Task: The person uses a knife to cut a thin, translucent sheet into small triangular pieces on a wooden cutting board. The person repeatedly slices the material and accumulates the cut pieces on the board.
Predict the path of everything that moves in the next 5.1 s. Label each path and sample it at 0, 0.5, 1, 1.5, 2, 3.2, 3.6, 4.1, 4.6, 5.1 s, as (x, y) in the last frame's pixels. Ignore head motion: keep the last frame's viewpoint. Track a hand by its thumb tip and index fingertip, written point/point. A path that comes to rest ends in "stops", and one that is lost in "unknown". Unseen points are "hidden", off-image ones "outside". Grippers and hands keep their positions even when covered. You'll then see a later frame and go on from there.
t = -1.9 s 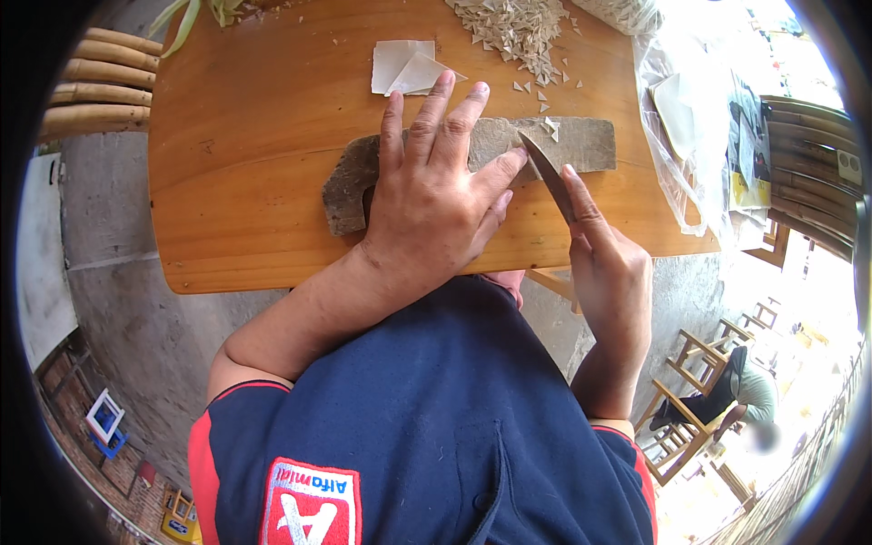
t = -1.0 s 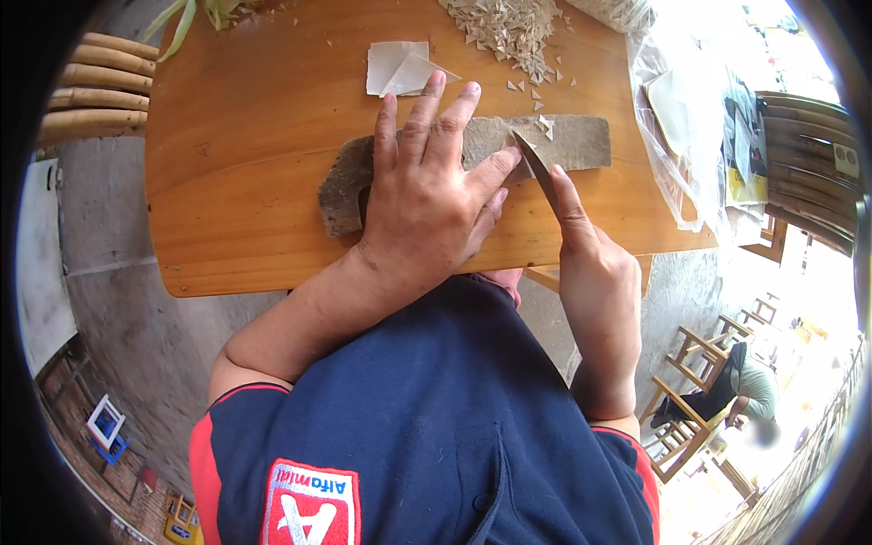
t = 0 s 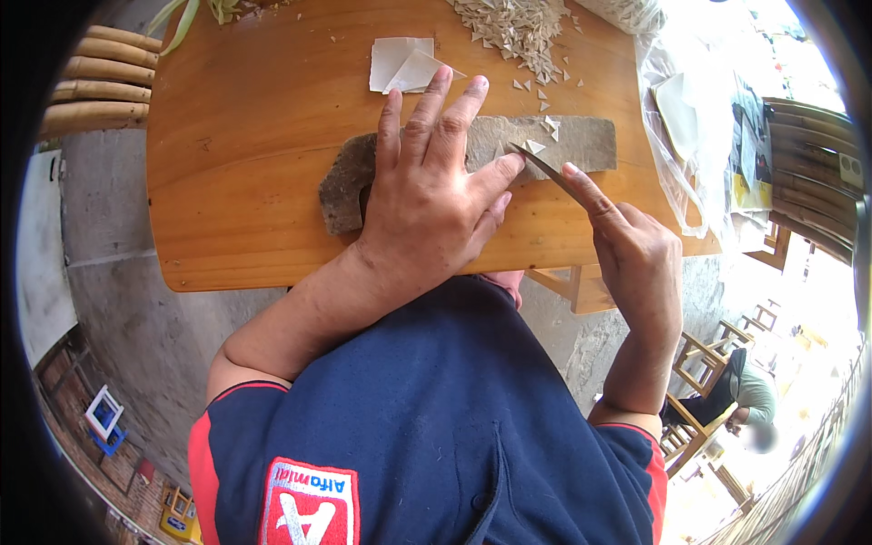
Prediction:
knife: (556, 176) (555, 180) (560, 197) (578, 191) (578, 200) (555, 219) (567, 204) (551, 195) (553, 196) (581, 199)
left hand: (494, 196)/(514, 165) (489, 195)/(510, 164) (494, 197)/(511, 163) (503, 196)/(519, 145) (524, 184)/(531, 142) (515, 190)/(525, 144) (513, 191)/(528, 148) (508, 188)/(525, 154) (507, 185)/(524, 151) (503, 177)/(510, 144)
right hand: (602, 226)/(567, 164) (604, 228)/(567, 169) (581, 250)/(570, 184) (598, 236)/(592, 175) (591, 247)/(593, 187) (567, 266)/(570, 205) (577, 252)/(580, 189) (563, 246)/(560, 181) (572, 253)/(561, 183) (605, 238)/(591, 193)

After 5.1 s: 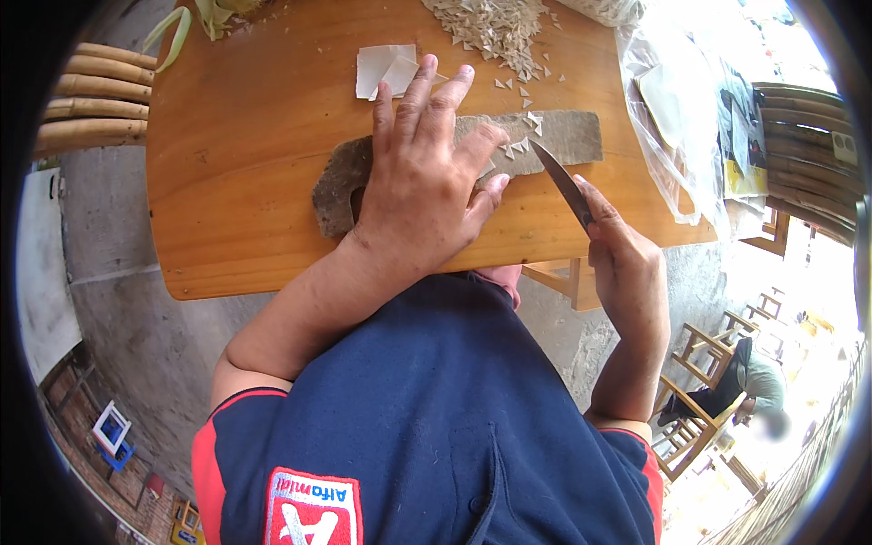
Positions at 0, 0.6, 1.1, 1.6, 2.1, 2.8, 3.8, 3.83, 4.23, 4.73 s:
knife: (571, 192) (573, 192) (563, 194) (580, 185) (581, 177) (560, 186) (577, 128) (575, 138) (576, 184) (542, 178)
small translucent sheet piece: hidden hidden hidden hidden hidden (478, 165) (482, 165) (481, 166) (496, 145) (498, 147)
left hand: (492, 175)/(497, 142) (498, 175)/(515, 134) (493, 175)/(504, 143) (495, 176)/(504, 147) (505, 186)/(524, 149) (483, 162)/(497, 112) (480, 177)/(476, 130) (479, 178)/(471, 135) (485, 155)/(475, 138) (470, 177)/(490, 148)
right hand: (598, 230)/(581, 186) (600, 232)/(586, 187) (603, 228)/(589, 204) (610, 221)/(599, 196) (616, 211)/(604, 187) (600, 206)/(589, 192) (606, 150)/(620, 156) (602, 157)/(617, 163) (596, 204)/(604, 208) (569, 216)/(568, 202)

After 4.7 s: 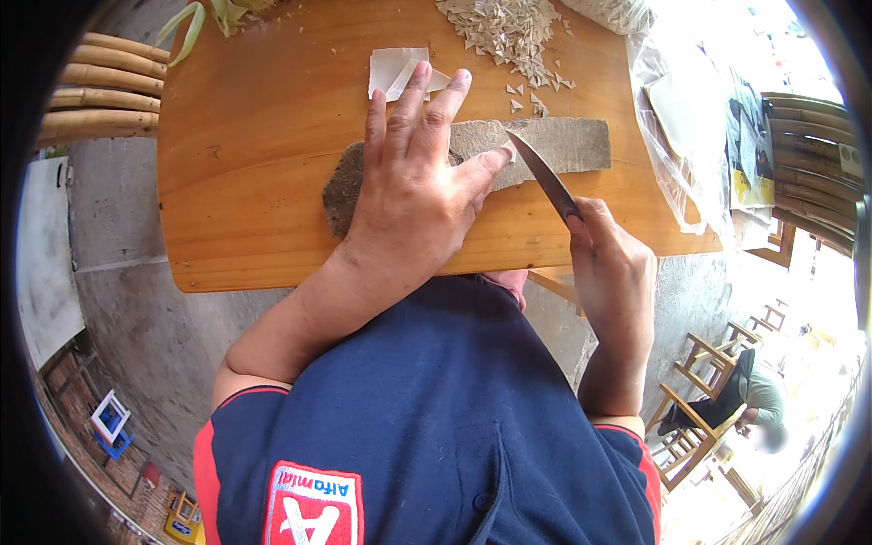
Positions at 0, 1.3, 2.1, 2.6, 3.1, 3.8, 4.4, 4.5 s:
knife: (550, 184) (552, 198) (537, 190) (539, 188) (555, 205) (535, 200) (541, 208) (557, 211)
right hand: (576, 222)/(575, 209) (572, 240)/(569, 224) (566, 237)/(561, 213) (575, 239)/(560, 203) (576, 248)/(573, 230) (561, 243)/(553, 222) (562, 248)/(558, 227) (570, 252)/(566, 232)

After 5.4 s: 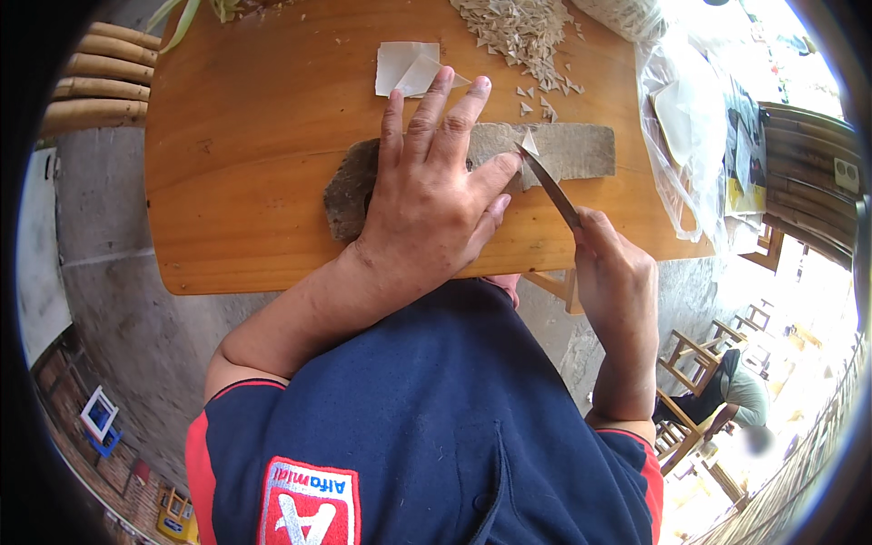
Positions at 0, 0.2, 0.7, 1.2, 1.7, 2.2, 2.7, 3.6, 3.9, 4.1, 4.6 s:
knife: (556, 192) (554, 189) (558, 191) (561, 205) (584, 213) (541, 184) (579, 139) (542, 190) stops
small translucent sheet piece: (520, 158) (520, 159) (519, 160) (518, 157) (520, 132) (506, 127) (508, 154) (514, 163) (511, 154) stops
left hand: (494, 197)/(511, 161) (492, 196)/(510, 161) (491, 193)/(506, 161) (506, 160)/(515, 123) (511, 132)/(503, 122) (487, 126)/(483, 117) (489, 158)/(491, 145) (486, 201)/(507, 171) stops
right hand: (580, 237)/(577, 216) (586, 232)/(579, 210) (591, 230)/(584, 211) (586, 239)/(584, 228) (599, 248)/(600, 241) (567, 214)/(572, 212) (602, 169)/(610, 171) (560, 233)/(566, 232) (561, 233)/(565, 231) (560, 235)/(564, 234) (509, 263)/(560, 236)

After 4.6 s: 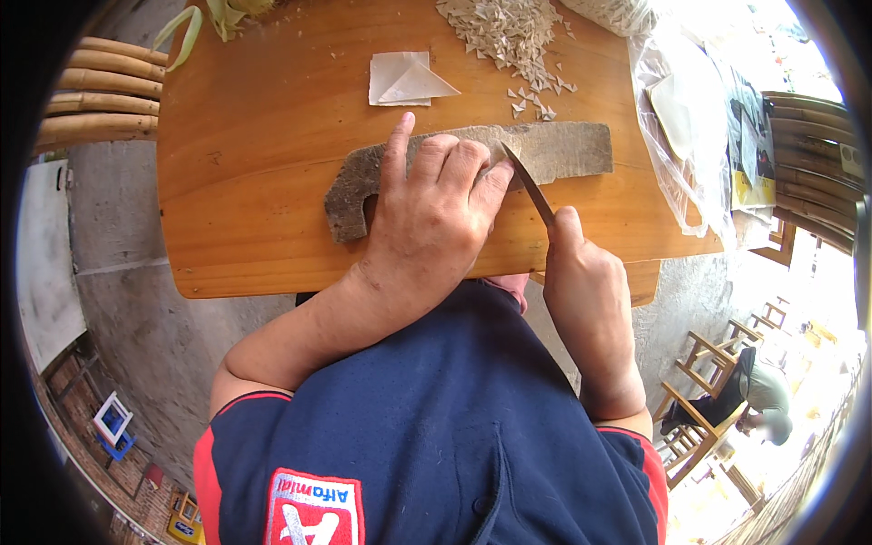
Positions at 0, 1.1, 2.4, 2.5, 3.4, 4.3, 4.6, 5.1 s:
knife: (535, 193) (568, 176) (564, 205) (564, 205) (556, 192) (576, 184) (574, 168) (584, 144)
left hand: (487, 199)/(500, 170) (499, 214)/(507, 173) (489, 205)/(502, 162) (489, 207)/(500, 164) (494, 209)/(509, 165) (488, 193)/(496, 174) (483, 190)/(492, 173) (479, 188)/(489, 175)
right hand: (511, 264)/(561, 235) (606, 195)/(609, 194) (592, 239)/(596, 241) (592, 239)/(596, 238) (583, 231)/(586, 229) (593, 220)/(602, 220) (597, 197)/(606, 197) (610, 164)/(621, 167)

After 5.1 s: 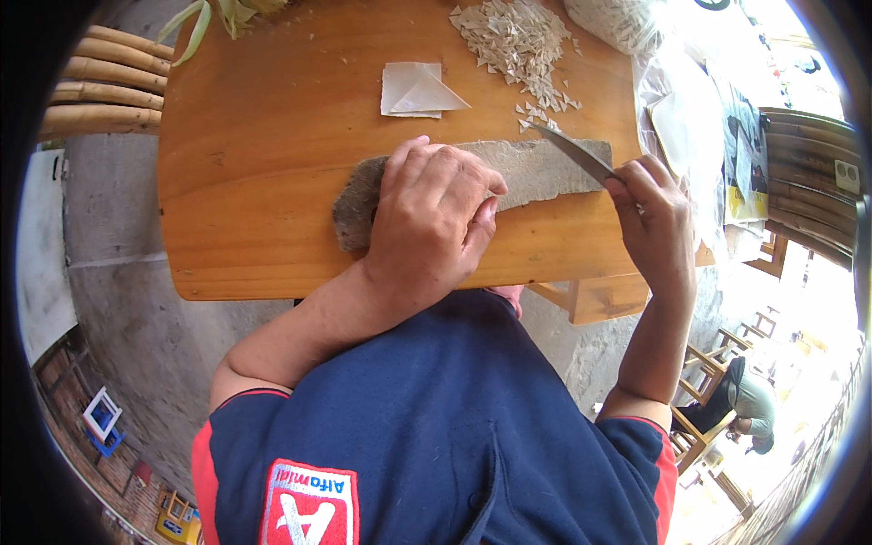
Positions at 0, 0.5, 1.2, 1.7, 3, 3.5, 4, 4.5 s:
knife: (586, 161) (580, 156) (584, 177) (563, 198) (527, 199) (538, 219) (566, 232) (552, 206)
large triangular translucent sheet: (428, 94) (423, 92) (507, 163) (512, 179) (519, 180) (521, 178) (526, 170) (533, 164)
left hand: (484, 201)/(495, 190) (422, 102)/(409, 62) (500, 161)/(503, 136) (489, 187)/(498, 160) (476, 221)/(500, 194) (483, 220)/(500, 191) (504, 230)/(516, 180) (505, 234)/(522, 181)
right hand: (610, 180)/(620, 184) (598, 182)/(603, 183) (598, 202)/(604, 209) (577, 227)/(581, 231) (520, 271)/(549, 225) (568, 270)/(564, 258) (584, 269)/(585, 261) (577, 256)/(567, 189)

